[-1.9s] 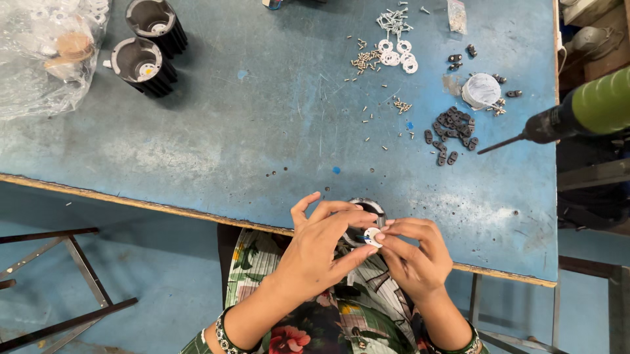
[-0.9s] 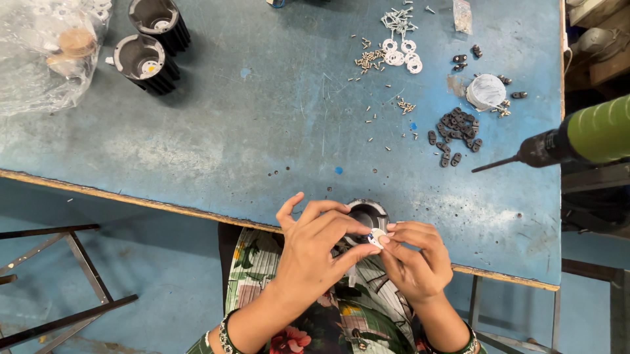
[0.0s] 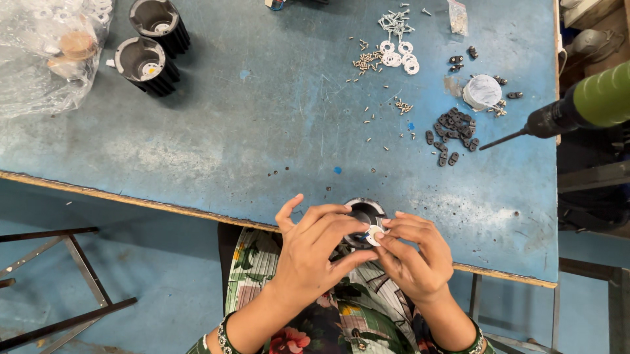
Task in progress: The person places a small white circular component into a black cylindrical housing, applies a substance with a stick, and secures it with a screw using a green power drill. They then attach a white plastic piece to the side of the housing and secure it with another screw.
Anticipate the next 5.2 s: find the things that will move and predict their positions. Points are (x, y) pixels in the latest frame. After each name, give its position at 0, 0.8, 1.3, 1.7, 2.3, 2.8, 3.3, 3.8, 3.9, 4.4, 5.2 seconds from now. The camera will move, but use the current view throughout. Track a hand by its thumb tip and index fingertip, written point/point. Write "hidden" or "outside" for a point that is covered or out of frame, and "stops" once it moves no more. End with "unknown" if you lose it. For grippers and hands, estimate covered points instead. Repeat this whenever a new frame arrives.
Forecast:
small white circular component: (375, 235) (370, 247) (368, 253) (371, 253) (370, 253) (368, 250) (368, 249) (368, 248) (366, 248) (370, 247) (373, 237)
left hand: (373, 253)/(360, 232) (361, 247)/(354, 246) (356, 248)/(356, 255) (360, 248)/(358, 245) (359, 254)/(360, 250) (369, 269)/(363, 240) (367, 262)/(369, 236) (364, 245)/(368, 235) (363, 247)/(368, 242) (369, 250)/(362, 246) (367, 242)/(372, 226)
right hand: (373, 235)/(383, 236) (371, 244)/(380, 240) (365, 252)/(376, 240) (376, 243)/(374, 244) (374, 248)/(383, 247) (379, 246)/(381, 250) (371, 243)/(374, 245) (369, 247)/(373, 251) (368, 247)/(374, 252) (376, 241)/(387, 251) (368, 245)/(388, 233)

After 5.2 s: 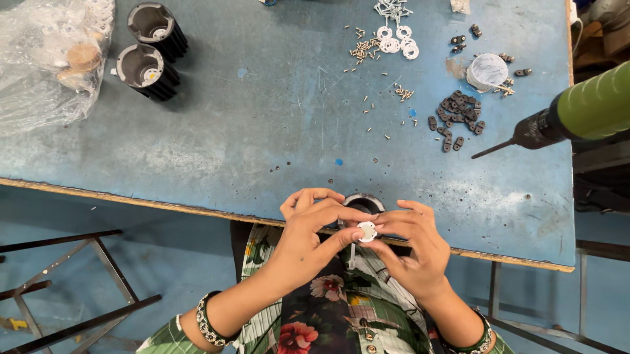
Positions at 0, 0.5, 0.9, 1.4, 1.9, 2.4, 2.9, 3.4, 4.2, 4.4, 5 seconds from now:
small white circular component: (366, 231) (364, 233) (362, 233) (361, 235) (361, 235) (359, 228) (359, 224) (356, 230) (357, 224) stops
left hand: (359, 237)/(365, 220) (358, 238)/(364, 225) (355, 233)/(364, 223) (357, 253)/(366, 226) (361, 250)/(364, 225) (350, 230)/(362, 215) (349, 228)/(356, 212) (349, 236)/(354, 220) (355, 237)/(358, 213) (356, 232)/(355, 213) (356, 238)/(358, 213)
right hand: (363, 239)/(382, 226) (360, 242)/(378, 230) (361, 241)/(376, 230) (374, 236)/(376, 230) (367, 242)/(375, 229) (365, 232)/(374, 222) (364, 234)/(374, 219) (364, 234)/(372, 222) (368, 225)/(372, 217) stops

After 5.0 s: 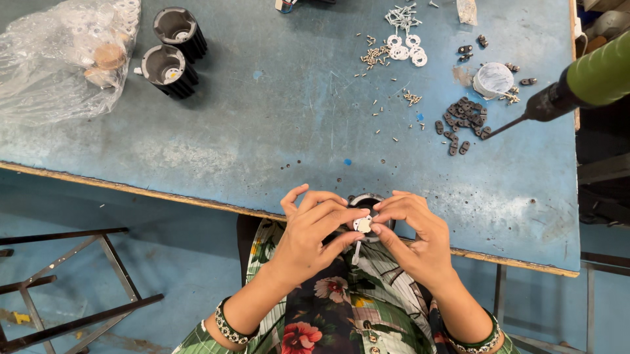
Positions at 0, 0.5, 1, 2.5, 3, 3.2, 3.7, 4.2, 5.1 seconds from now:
small white circular component: (362, 224) (366, 226) (369, 218) (371, 214) stops
left hand: (363, 237)/(365, 213) (362, 234)/(373, 215) (360, 224)/(360, 211) (370, 220)/(360, 213) (375, 217)/(360, 210) (377, 215)/(361, 207) (367, 219)/(367, 207) stops
right hand: (374, 227)/(380, 221) (374, 227)/(381, 219) (377, 223)/(377, 204) (381, 221)/(376, 208) (375, 218)/(380, 212) (376, 219)/(382, 211) (380, 215)/(379, 208) (383, 221)/(377, 212) (387, 213)/(380, 210)

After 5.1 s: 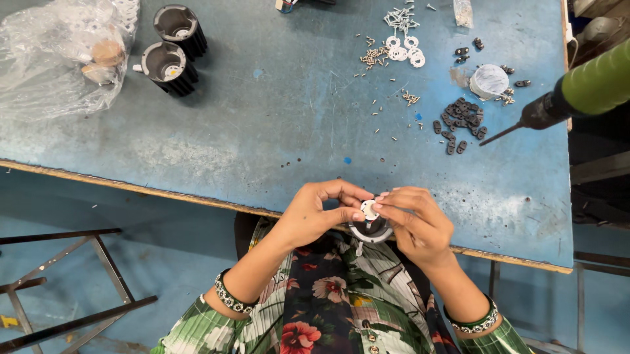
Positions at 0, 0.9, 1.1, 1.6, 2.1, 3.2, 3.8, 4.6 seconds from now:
left hand: (360, 216)/(369, 199) (350, 221)/(346, 196) (334, 269)/(331, 265) (328, 215)/(326, 198) (334, 204)/(335, 190) (365, 219)/(364, 203) (365, 218)/(362, 200) (360, 218)/(359, 202)
right hand: (385, 210)/(378, 206) (375, 216)/(375, 201) (375, 215)/(375, 201) (374, 213)/(374, 201) (374, 213)/(375, 199) (456, 184)/(458, 182) (508, 95)/(519, 83) (511, 79)/(519, 75)

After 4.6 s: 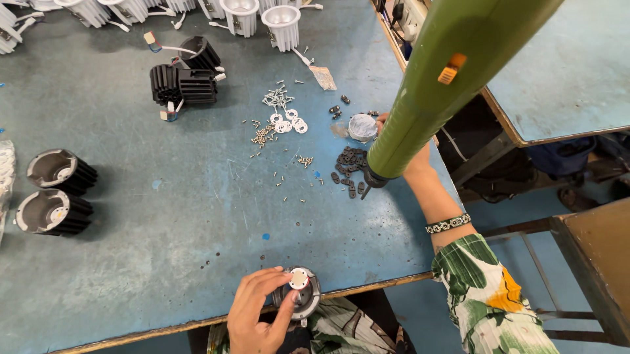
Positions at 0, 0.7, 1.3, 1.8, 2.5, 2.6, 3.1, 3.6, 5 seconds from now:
right hand: (378, 126)/(381, 121) (379, 129)/(385, 118) (382, 124)/(383, 119) (389, 120)/(399, 104) (382, 126)/(390, 105) (382, 124)/(389, 104) (395, 118)/(396, 118) (390, 127)/(389, 123) (395, 121)/(396, 123)

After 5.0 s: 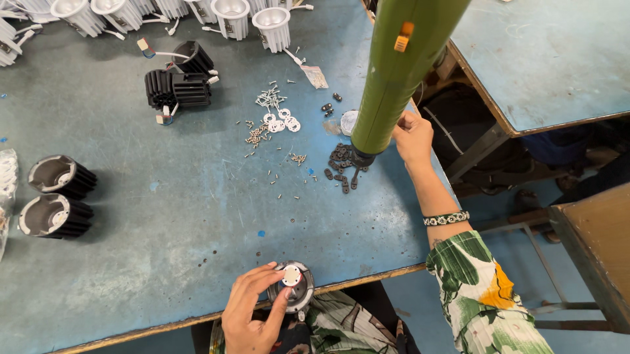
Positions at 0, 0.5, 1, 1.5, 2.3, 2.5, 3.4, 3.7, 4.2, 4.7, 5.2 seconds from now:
thin white applicator stick: hidden (404, 108) (333, 261) (317, 267) (307, 278) (306, 279) (307, 279) (308, 277) (307, 274) (311, 278) (315, 279)
right hand: (386, 120)/(387, 122) (408, 112)/(410, 105) (355, 258)/(350, 251) (334, 263)/(329, 256) (328, 279)/(323, 273) (328, 280)/(322, 273) (327, 282)/(320, 275) (328, 280)/(320, 273) (328, 277)/(321, 270) (332, 282)/(326, 276) (337, 280)/(334, 276)

